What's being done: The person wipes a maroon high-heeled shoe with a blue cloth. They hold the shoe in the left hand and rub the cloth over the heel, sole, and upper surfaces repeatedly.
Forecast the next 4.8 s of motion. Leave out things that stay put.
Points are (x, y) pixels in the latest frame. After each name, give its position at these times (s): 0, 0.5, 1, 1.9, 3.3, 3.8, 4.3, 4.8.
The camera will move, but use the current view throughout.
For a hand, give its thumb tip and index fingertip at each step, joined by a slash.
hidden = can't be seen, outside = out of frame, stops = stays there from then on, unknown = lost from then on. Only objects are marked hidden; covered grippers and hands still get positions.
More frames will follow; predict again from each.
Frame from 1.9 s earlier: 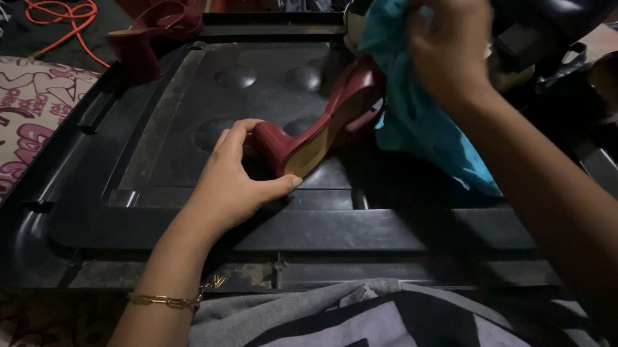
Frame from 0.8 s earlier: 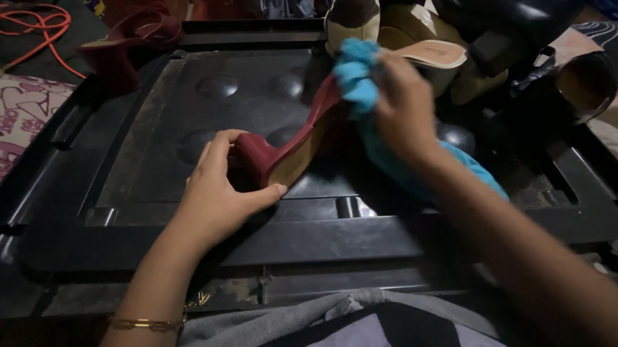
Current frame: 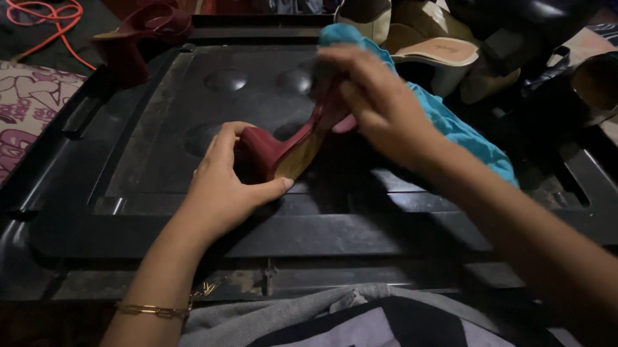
maroon high-heeled shoe: (311, 131) (308, 129) (309, 131) (297, 140) (308, 129) (308, 127) (312, 128) (260, 148)
blue cloth: (436, 118) (399, 139) (435, 118) (426, 128) (399, 127) (421, 155) (429, 134) (408, 131)
right hand: (348, 93)/(326, 60) (358, 52)/(346, 43) (339, 90)/(324, 80) (313, 116)/(304, 111) (374, 51)/(376, 40) (370, 71)/(351, 95) (411, 20)/(415, 5) (286, 141)/(278, 132)

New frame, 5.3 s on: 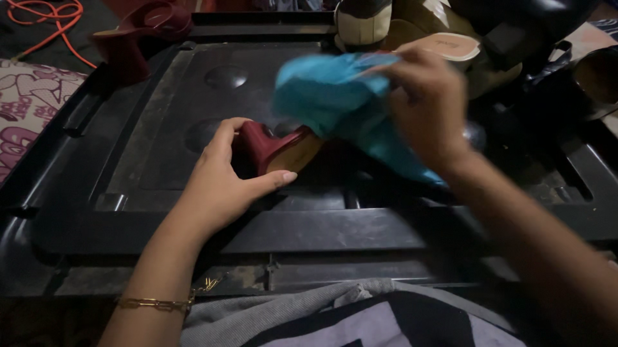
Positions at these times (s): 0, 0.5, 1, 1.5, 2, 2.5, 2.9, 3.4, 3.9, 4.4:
maroon high-heeled shoe: (295, 143) (309, 130) (274, 154) (357, 76) (363, 66) (313, 125) (311, 125) (303, 134) (310, 125) (297, 138)
blue cloth: (357, 106) (431, 100) (409, 114) (336, 159) (356, 152) (477, 132) (473, 114) (420, 119) (399, 138) (415, 144)
right hand: (392, 79)/(373, 74) (344, 83)/(350, 59) (310, 128)/(283, 118) (372, 124)/(367, 96) (418, 114)/(411, 120) (402, 60)/(399, 51) (417, 26)/(420, 3) (328, 135)/(325, 89) (397, 53)/(377, 39) (331, 127)/(301, 107)

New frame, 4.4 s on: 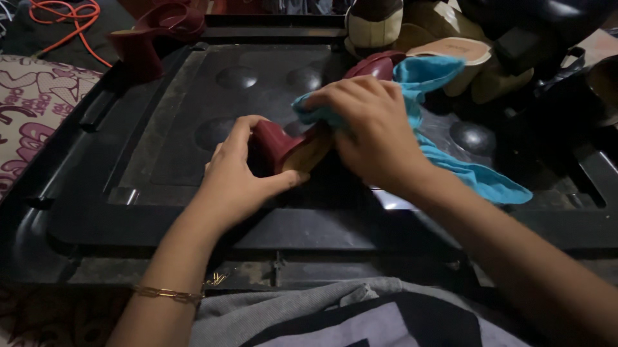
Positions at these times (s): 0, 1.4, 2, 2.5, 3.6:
maroon high-heeled shoe: (307, 137) (321, 128) (323, 126) (360, 86) (323, 127)
blue cloth: (425, 145) (392, 166) (407, 142) (407, 145) (450, 156)
right hand: (341, 126)/(312, 105) (369, 95)/(350, 74) (417, 61)/(393, 46) (313, 157)/(277, 132) (380, 117)/(365, 84)

